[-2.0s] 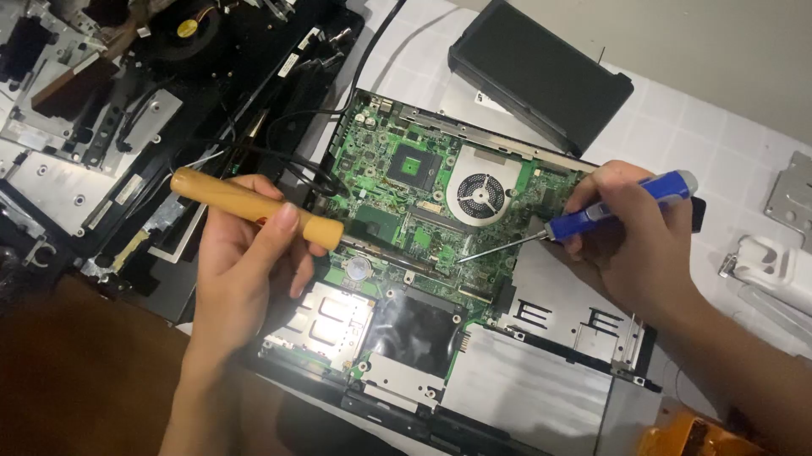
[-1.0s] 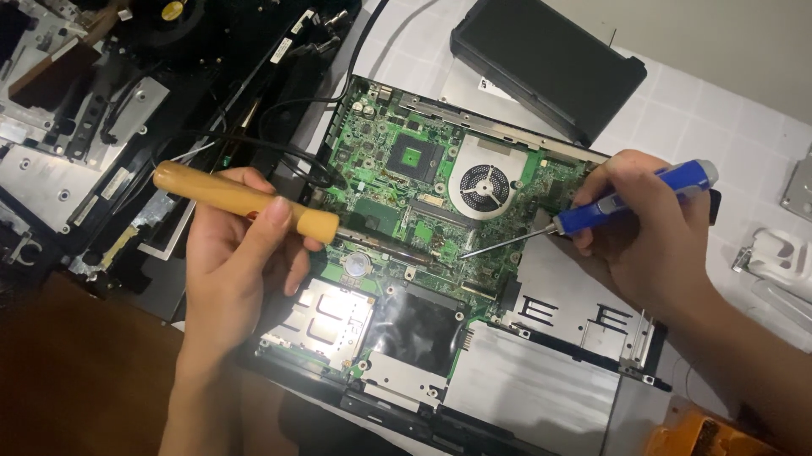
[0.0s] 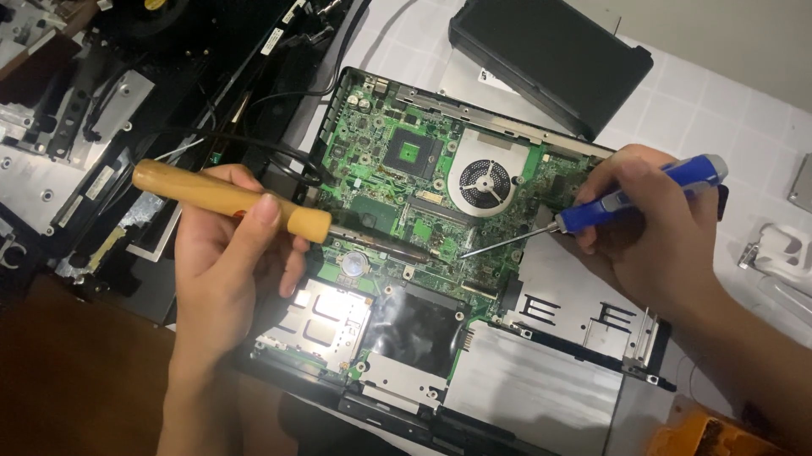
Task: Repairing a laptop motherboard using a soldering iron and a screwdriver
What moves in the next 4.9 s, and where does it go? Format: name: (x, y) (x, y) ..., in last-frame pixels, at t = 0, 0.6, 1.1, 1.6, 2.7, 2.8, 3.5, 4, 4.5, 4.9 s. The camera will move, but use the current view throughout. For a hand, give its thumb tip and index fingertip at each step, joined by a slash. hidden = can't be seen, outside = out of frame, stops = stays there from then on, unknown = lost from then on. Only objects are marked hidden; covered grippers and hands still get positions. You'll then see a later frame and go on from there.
wooden-handled soldering iron: (299, 220) (298, 225) (296, 227) (294, 238) (304, 236) stops
blue-handled screwdriver: (593, 214) (587, 222) (588, 221) (588, 220) (590, 221) (591, 221) (584, 226) (585, 228) (586, 227) (585, 234)
left hand: (270, 204)/(258, 198) (269, 209)/(255, 202) (267, 212)/(252, 204) (268, 220)/(248, 207) (279, 218)/(262, 209) (277, 216)/(259, 208) (280, 216)/(269, 211) stops
right hand: (618, 161)/(591, 201) (605, 171)/(586, 212) (606, 169)/(588, 213) (608, 166)/(593, 210) (612, 167)/(591, 213) (611, 168)/(591, 210) (596, 180)/(581, 216) (593, 177)/(583, 223) (597, 176)/(585, 219) (593, 185)/(581, 228)

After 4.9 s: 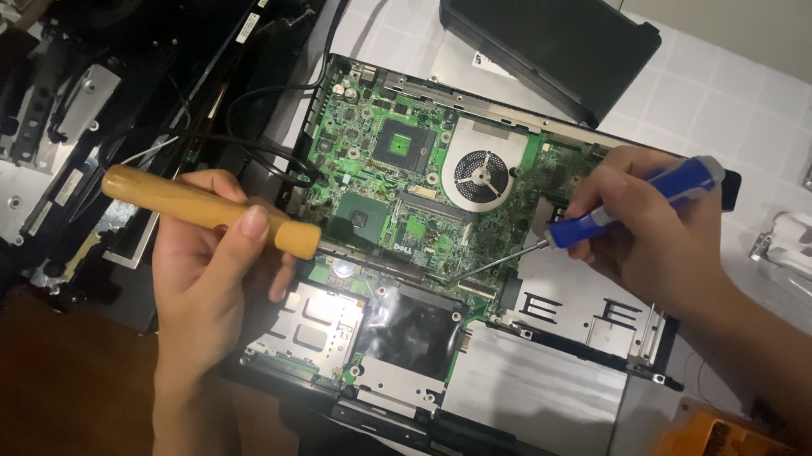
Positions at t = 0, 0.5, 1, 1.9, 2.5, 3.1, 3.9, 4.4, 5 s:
wooden-handled soldering iron: (288, 236) (283, 228) (285, 232) (284, 227) (281, 229) (283, 232) (281, 229) (257, 227) (262, 224)
blue-handled screwdriver: (586, 225) (591, 222) (591, 222) (591, 223) (591, 223) (592, 223) (603, 209) (600, 201) (596, 203)
left hand: (261, 215)/(247, 207) (252, 210)/(235, 208) (254, 212)/(237, 206) (253, 214)/(233, 205) (251, 211)/(231, 206) (250, 212)/(233, 203) (248, 214)/(230, 206) (217, 215)/(196, 203) (227, 210)/(204, 206)
right hand: (594, 173)/(582, 218) (604, 172)/(590, 215) (606, 172)/(589, 215) (606, 174)/(591, 217) (607, 172)/(591, 217) (608, 175)/(588, 214) (633, 159)/(605, 205) (634, 154)/(602, 191) (634, 157)/(606, 196)

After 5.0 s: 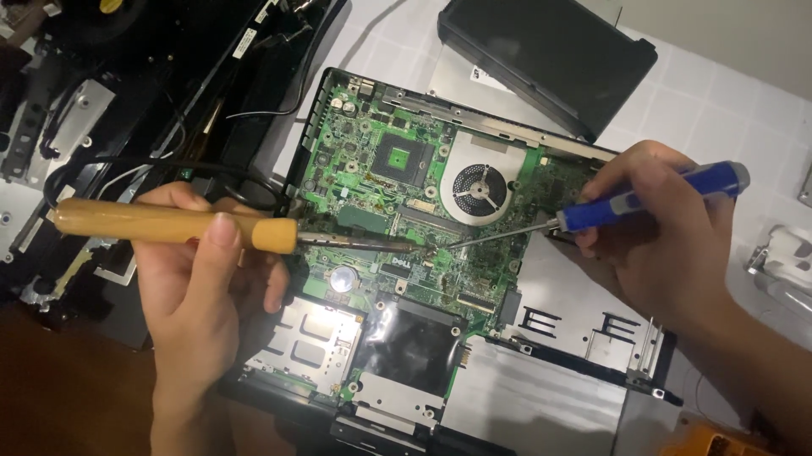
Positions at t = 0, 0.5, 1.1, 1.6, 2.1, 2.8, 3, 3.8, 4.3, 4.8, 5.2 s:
wooden-handled soldering iron: (263, 234) (261, 236) (260, 236) (261, 235) (249, 256) (375, 102) (381, 97) (373, 104) (378, 108) (371, 107) (365, 105)
left hand: (228, 220)/(205, 216) (224, 220)/(205, 219) (226, 217)/(205, 217) (226, 218)/(206, 214) (192, 239)/(151, 229) (387, 20)/(346, 24) (385, 23)/(354, 28) (386, 42)/(343, 52) (391, 35)/(357, 48) (386, 28)/(347, 55) (377, 30)/(338, 49)
right hand: (634, 168)/(606, 206) (627, 171)/(600, 203) (631, 167)/(600, 204) (631, 167)/(600, 205) (626, 167)/(602, 205) (628, 170)/(607, 202) (630, 168)/(600, 213) (638, 171)/(612, 205) (636, 169)/(608, 209) (637, 169)/(607, 216) (595, 219)/(609, 211)

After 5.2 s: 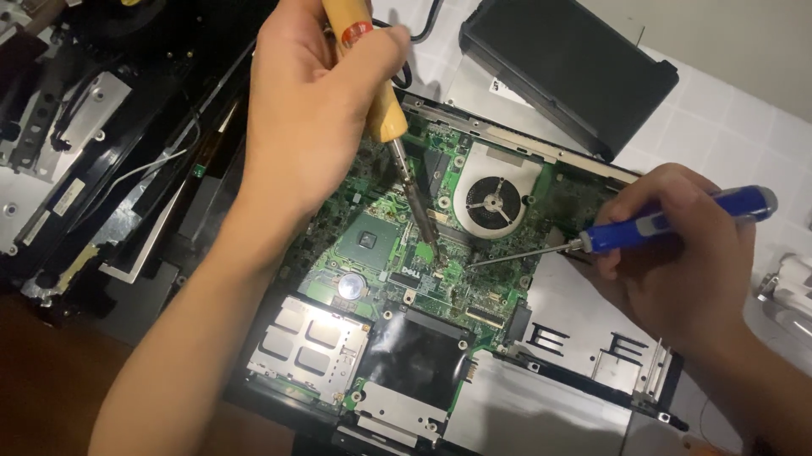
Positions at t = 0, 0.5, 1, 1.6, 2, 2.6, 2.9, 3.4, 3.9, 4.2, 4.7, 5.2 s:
left hand: (401, 36)/(361, 53) (398, 39)/(354, 58) (398, 37)/(354, 59) (404, 41)/(360, 59) (404, 46)/(366, 52) (402, 42)/(358, 63) (400, 41)/(360, 60) (400, 37)/(366, 53) (395, 40)/(350, 61) stops
right hand: (605, 235)/(620, 228) (605, 232)/(621, 225) (658, 187)/(626, 231) (608, 238)/(621, 229) (613, 205)/(621, 233) (668, 195)/(632, 228) (602, 239)/(623, 229) (665, 196)/(632, 228) (663, 197)/(634, 230) (600, 213)/(625, 234) (622, 242)/(620, 228) (666, 193)/(629, 227)

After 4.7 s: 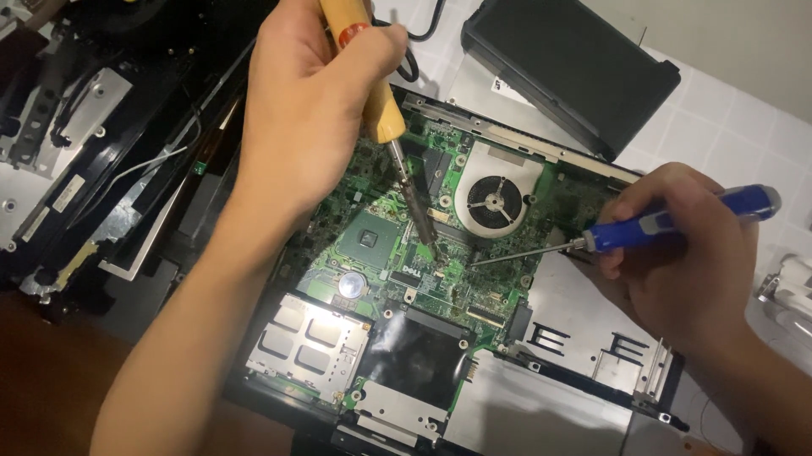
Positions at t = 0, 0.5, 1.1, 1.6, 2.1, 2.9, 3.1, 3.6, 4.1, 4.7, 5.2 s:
wooden-handled soldering iron: (379, 110) (381, 110) (388, 110) (384, 110) (378, 114) (374, 111) (377, 112) (387, 115) (384, 115) (400, 99) (427, 128)
blue-handled screwdriver: (623, 233) (624, 233) (625, 233) (625, 233) (626, 235) (616, 238) (613, 238) (621, 235) (646, 231) (677, 209) (670, 194)
left hand: (396, 35)/(351, 60) (395, 34)/(355, 57) (401, 28)/(363, 49) (397, 30)/(352, 57) (396, 35)/(347, 64) (390, 30)/(346, 61) (393, 29)/(343, 71) (399, 29)/(358, 58) (398, 31)/(354, 55) (401, 10)/(371, 22) (444, 55)/(411, 63)
right hand: (620, 239)/(619, 225) (663, 190)/(628, 224) (590, 230)/(623, 228) (613, 226)/(622, 230) (610, 239)/(623, 228) (652, 199)/(622, 233) (638, 209)/(615, 236) (580, 234)/(615, 229) (720, 190)/(647, 220) (795, 178)/(670, 191) (810, 173)/(676, 186)

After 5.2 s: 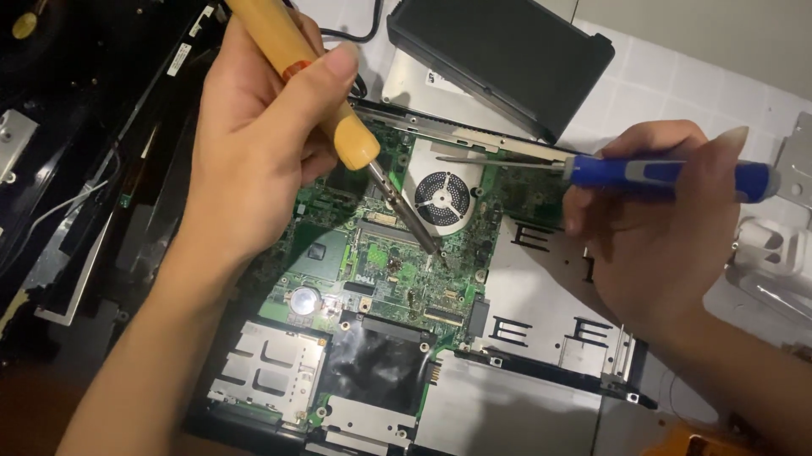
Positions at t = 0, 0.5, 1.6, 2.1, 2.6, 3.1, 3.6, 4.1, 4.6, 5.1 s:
wooden-handled soldering iron: (346, 133) (350, 137) (353, 138) (356, 139) (353, 137) (355, 138) (353, 137) (356, 141) (355, 136) (359, 143)
blue-handled screwdriver: (606, 172) (613, 212) (613, 238) stops
right hand: (731, 139)/(615, 162) (688, 145)/(619, 196) (660, 176)/(615, 222) (660, 170)/(612, 222) (663, 165)/(615, 221) (663, 173)/(615, 221) stops

